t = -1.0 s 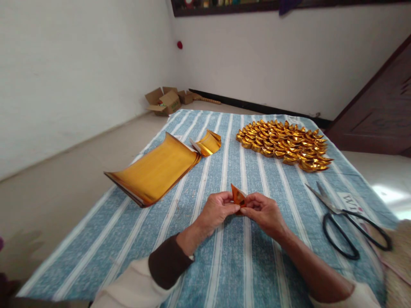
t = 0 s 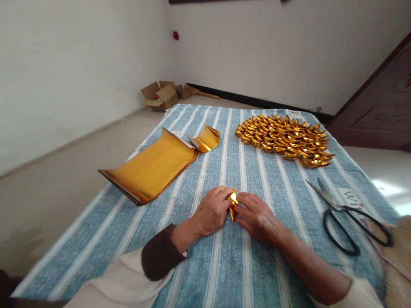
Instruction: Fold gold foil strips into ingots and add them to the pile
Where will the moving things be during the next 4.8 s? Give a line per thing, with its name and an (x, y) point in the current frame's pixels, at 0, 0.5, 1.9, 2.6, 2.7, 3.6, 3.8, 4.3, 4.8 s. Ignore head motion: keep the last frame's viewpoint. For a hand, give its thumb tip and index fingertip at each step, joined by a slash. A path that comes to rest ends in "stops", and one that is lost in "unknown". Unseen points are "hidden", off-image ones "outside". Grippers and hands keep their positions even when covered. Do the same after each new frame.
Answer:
left hand: (232, 206)/(240, 202) (231, 206)/(237, 205) (231, 211)/(235, 203) (232, 210)/(234, 203) (232, 209)/(235, 202) (228, 201)/(232, 194) (229, 201)/(232, 192) (225, 195)/(232, 191) (227, 194)/(229, 197)
right hand: (235, 216)/(231, 211) (234, 217)/(231, 214) (238, 211)/(232, 209) (240, 206)/(233, 208) (239, 205)/(234, 207) (235, 202)/(235, 208) (232, 199)/(232, 205) stops

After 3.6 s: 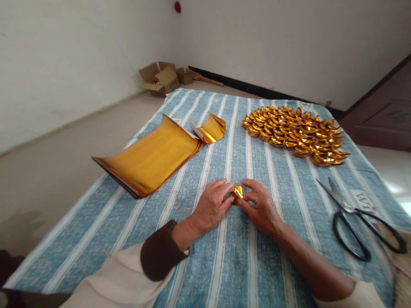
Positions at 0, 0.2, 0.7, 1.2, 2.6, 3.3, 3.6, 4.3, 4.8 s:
left hand: (232, 197)/(237, 190) (233, 197)/(237, 188) (230, 190)/(237, 187) (232, 190)/(233, 192) (237, 187)/(233, 186) stops
right hand: (240, 198)/(239, 204) (237, 195)/(236, 201) (237, 194)/(235, 200) (236, 194)/(234, 200) (240, 191)/(240, 200) (237, 194)/(234, 199) (237, 194)/(235, 199) (239, 194)/(233, 200) (238, 193)/(239, 185)

